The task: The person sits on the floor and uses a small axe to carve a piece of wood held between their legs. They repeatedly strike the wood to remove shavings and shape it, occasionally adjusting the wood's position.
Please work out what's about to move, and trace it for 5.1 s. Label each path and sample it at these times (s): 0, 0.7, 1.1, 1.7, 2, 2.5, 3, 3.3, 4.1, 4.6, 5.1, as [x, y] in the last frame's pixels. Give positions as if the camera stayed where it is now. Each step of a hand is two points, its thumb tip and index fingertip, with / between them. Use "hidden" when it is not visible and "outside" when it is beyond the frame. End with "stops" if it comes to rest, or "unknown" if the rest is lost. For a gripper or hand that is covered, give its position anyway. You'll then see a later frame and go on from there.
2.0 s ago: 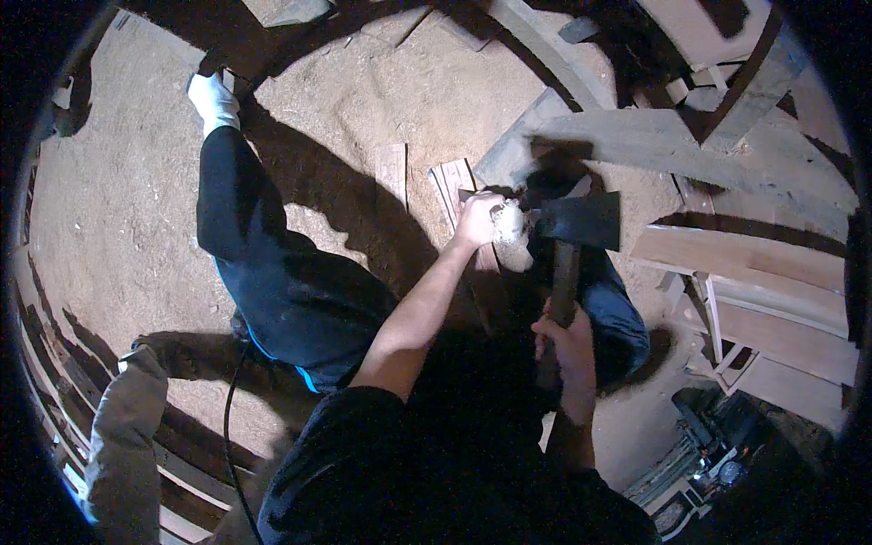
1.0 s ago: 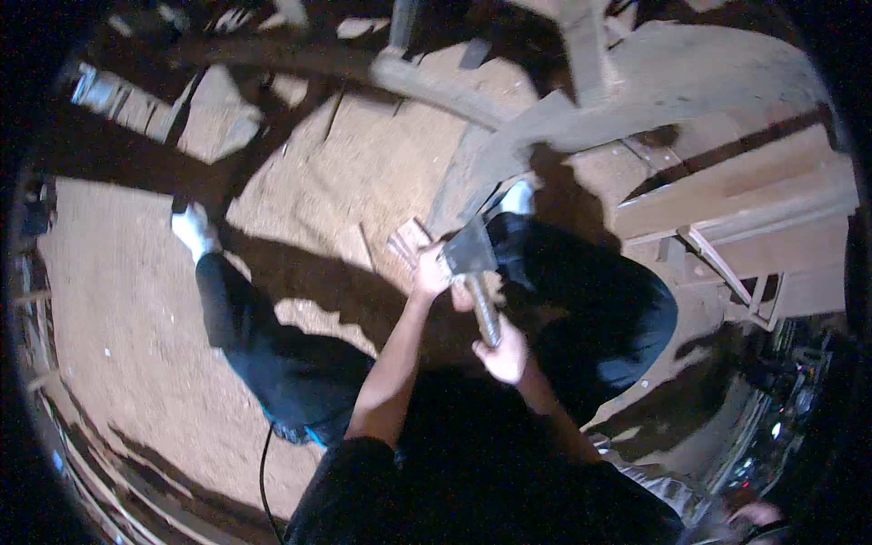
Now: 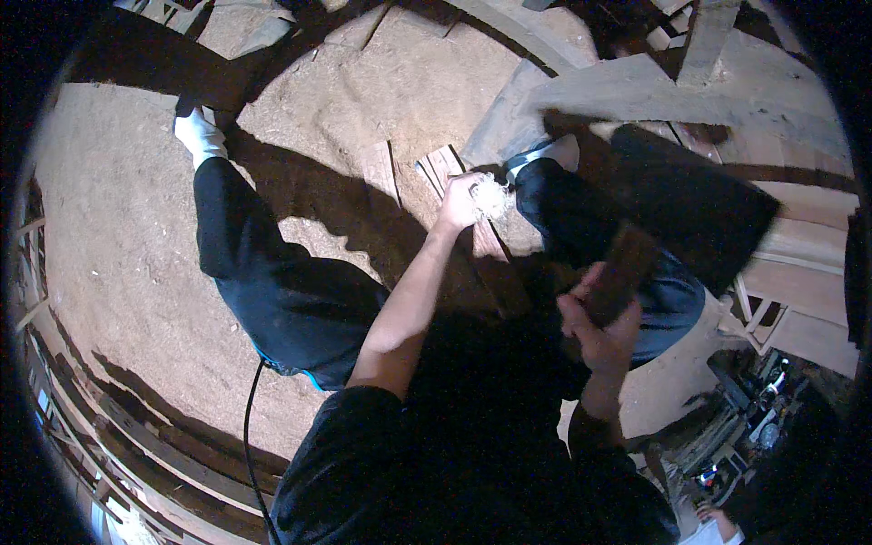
small axe with wooden handle: [647, 238] [585, 229] [521, 234] [532, 226] [534, 223] [546, 229] [552, 215] [581, 221] [558, 223] [542, 226] [528, 225]
chisel with frayed white handle end: [486, 199] [490, 197] [485, 194] [492, 193] [493, 192] [504, 200] [495, 194] [497, 194] [498, 199] [500, 201] [493, 199]
left hand: [491, 188]/[490, 184] [495, 195]/[495, 190] [494, 189]/[498, 181] [506, 192]/[503, 184] [505, 191]/[504, 184] [513, 197]/[509, 191] [505, 192]/[505, 182] [503, 193]/[504, 185] [506, 197]/[507, 192] [505, 203]/[503, 195] [504, 199]/[506, 187]
right hand: [558, 304]/[574, 280] [537, 290]/[551, 274] [508, 283]/[530, 257] [509, 284]/[521, 271] [509, 281]/[520, 273] [518, 296]/[530, 286] [520, 288]/[532, 275] [536, 285]/[548, 274] [530, 289]/[539, 276] [522, 297]/[531, 286] [517, 289]/[528, 277]

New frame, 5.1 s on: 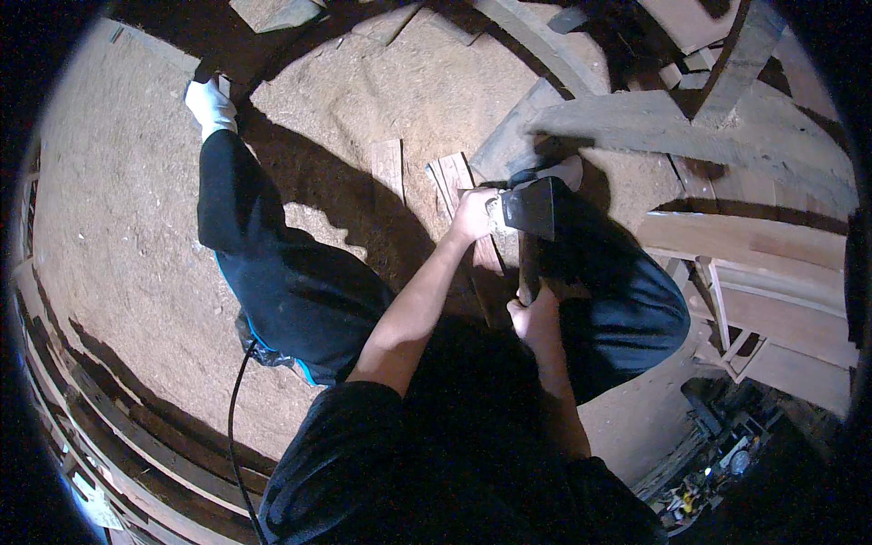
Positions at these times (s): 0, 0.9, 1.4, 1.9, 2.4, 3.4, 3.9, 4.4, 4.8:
small axe with wooden handle: [527, 238] [528, 230] [541, 235] [546, 238] [535, 239] [544, 229] [471, 178] [434, 118] [396, 152]
chisel with frayed white handle end: [493, 210] [491, 207] [504, 216] [508, 222] [498, 213] [494, 208] [456, 177] [412, 101] [373, 145]
left hand: [504, 211]/[508, 199] [501, 207]/[502, 200] [513, 222]/[516, 213] [518, 225]/[519, 223] [508, 221]/[511, 217] [495, 198]/[505, 192] [498, 193]/[493, 195] [451, 123]/[442, 108] [419, 156]/[407, 144]
right hand: [511, 299]/[522, 289] [515, 300]/[525, 283] [524, 306]/[532, 290] [522, 312]/[534, 294] [519, 299]/[531, 285] [524, 299]/[532, 283] [491, 230]/[502, 200] [469, 262]/[494, 247] [471, 256]/[496, 235]

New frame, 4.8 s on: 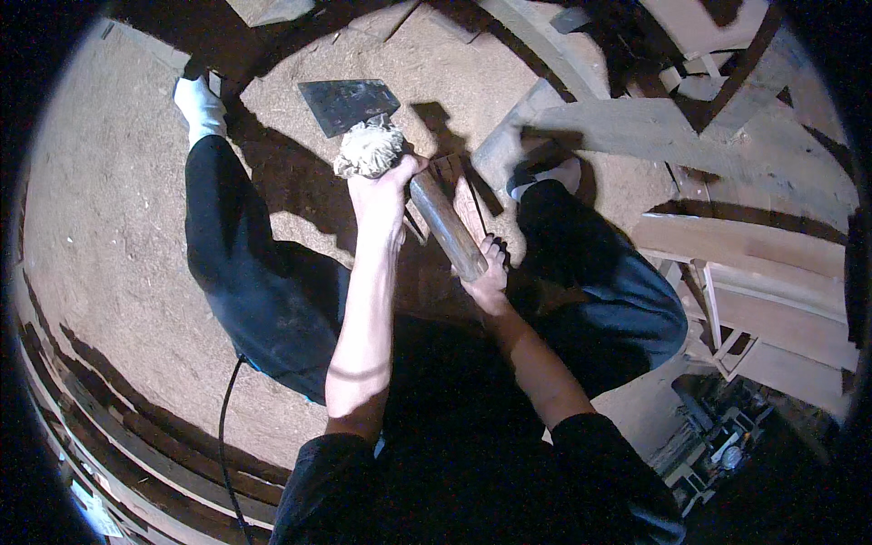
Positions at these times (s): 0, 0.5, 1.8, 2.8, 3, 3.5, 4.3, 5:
small axe with wooden handle: [395, 157] [397, 154] [327, 149] [321, 157] [323, 149] [322, 154] [313, 157] [331, 153]
chisel with frayed white handle end: [371, 149] [378, 149] [294, 169] [295, 179] [297, 173] [297, 174] [289, 178] [305, 169]
stack of long reddish wooden slats: [466, 229] [471, 218] [444, 149] [393, 170] [393, 163] [389, 160] [402, 159] [458, 162]
left hand: [419, 160]/[406, 148] [424, 160]/[405, 145] [355, 153]/[336, 140] [357, 164]/[327, 151] [359, 159]/[330, 147] [358, 161]/[336, 149] [345, 166]/[321, 152] [363, 160]/[340, 148]
right hand: [466, 257]/[491, 237] [459, 250]/[494, 223] [425, 164]/[461, 122] [375, 190]/[401, 146] [389, 167]/[402, 139] [375, 172]/[405, 146] [384, 167]/[421, 143] [436, 172]/[476, 151]

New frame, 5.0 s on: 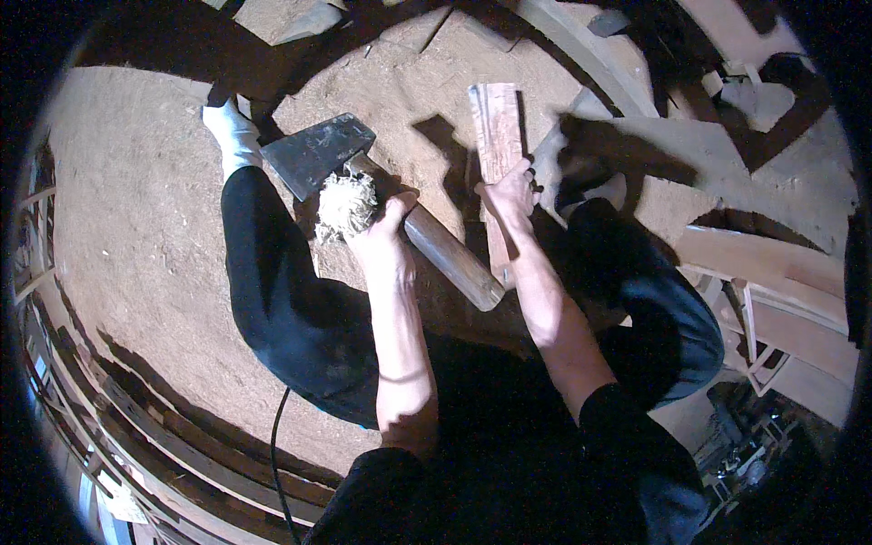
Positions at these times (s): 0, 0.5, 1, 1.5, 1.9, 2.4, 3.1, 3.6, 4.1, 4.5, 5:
small axe with wooden handle: [373, 188] [381, 187] [437, 181] [575, 245] [589, 249] [559, 266] [604, 272] [577, 264] stops
chisel with frayed white handle end: [347, 206] [355, 201] [432, 193] [536, 234] [523, 222] [524, 215] [543, 223] [537, 220] [528, 217] [530, 221] [536, 225]
stack of long reddish wooden slats: [503, 180] [486, 177] [495, 201] stops
left hand: [407, 195]/[383, 181] [415, 195]/[391, 180] [473, 201]/[452, 183] [544, 236]/[538, 219] [536, 217]/[525, 213] [540, 216]/[533, 206] [552, 222]/[538, 213] [546, 219]/[534, 210] [542, 212]/[526, 208] stops
right hand: [480, 189]/[520, 166] [479, 208]/[509, 180] [475, 273]/[480, 224] [555, 323]/[557, 301] [548, 335]/[560, 316] [541, 359]/[545, 330] [557, 333]/[568, 330] [547, 327]/[555, 318] [542, 316]/[556, 296] [547, 326]/[560, 305] [544, 315]/[560, 300]

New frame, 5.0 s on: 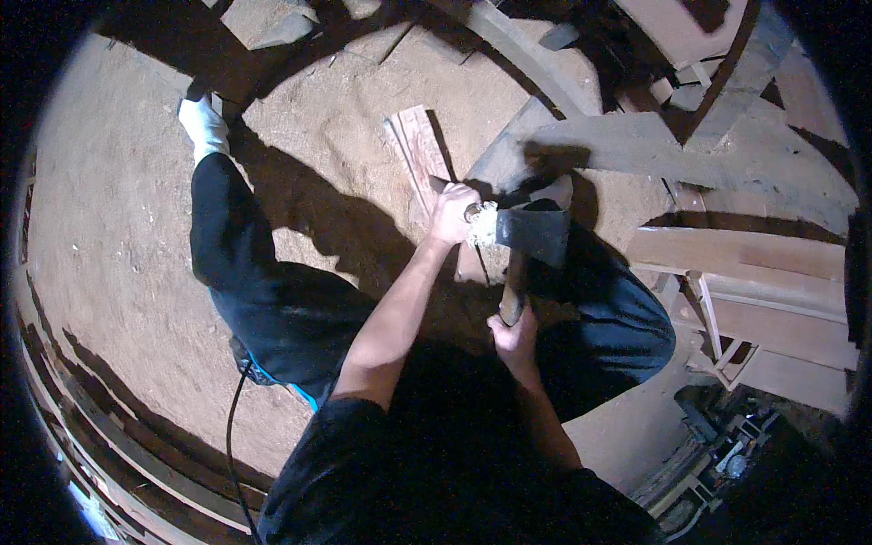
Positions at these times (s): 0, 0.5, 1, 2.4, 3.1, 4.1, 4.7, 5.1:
small axe with wooden handle: [522, 260] [520, 258] [512, 262] [529, 244] [514, 255] [564, 259] [519, 243] [591, 259]
right hand: [493, 313]/[509, 297] [493, 317]/[508, 299] [492, 316]/[516, 293] [497, 314]/[508, 295] [488, 312]/[504, 295] [510, 320]/[528, 305] [492, 307]/[503, 290] [519, 307]/[539, 293]

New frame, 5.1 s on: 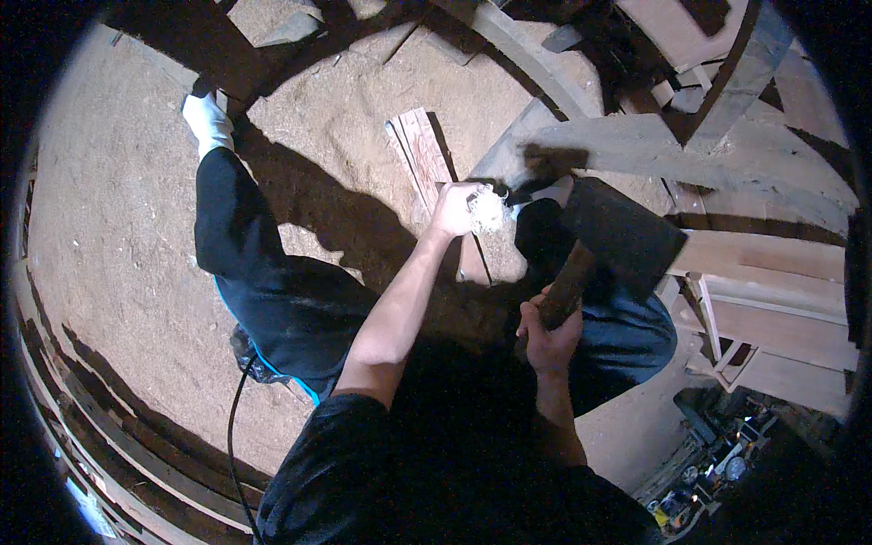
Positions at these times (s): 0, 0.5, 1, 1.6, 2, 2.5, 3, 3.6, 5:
small axe with wooden handle: [594, 259] [507, 248] [513, 245] [514, 244] [513, 245] [583, 259] [519, 244] [551, 265] [521, 237]
left hand: [492, 210]/[487, 201] [490, 205]/[486, 198] [494, 207]/[488, 198] [494, 209]/[485, 203] [490, 207]/[485, 198] [494, 208]/[487, 198] [491, 209]/[481, 203] [495, 210]/[489, 200] [496, 204]/[497, 187]
right hand: [522, 306]/[542, 292] [489, 304]/[516, 280] [497, 295]/[514, 278] [497, 294]/[510, 286] [495, 292]/[508, 283] [523, 297]/[537, 294] [500, 294]/[516, 280] [501, 292]/[515, 281] [496, 294]/[507, 276]

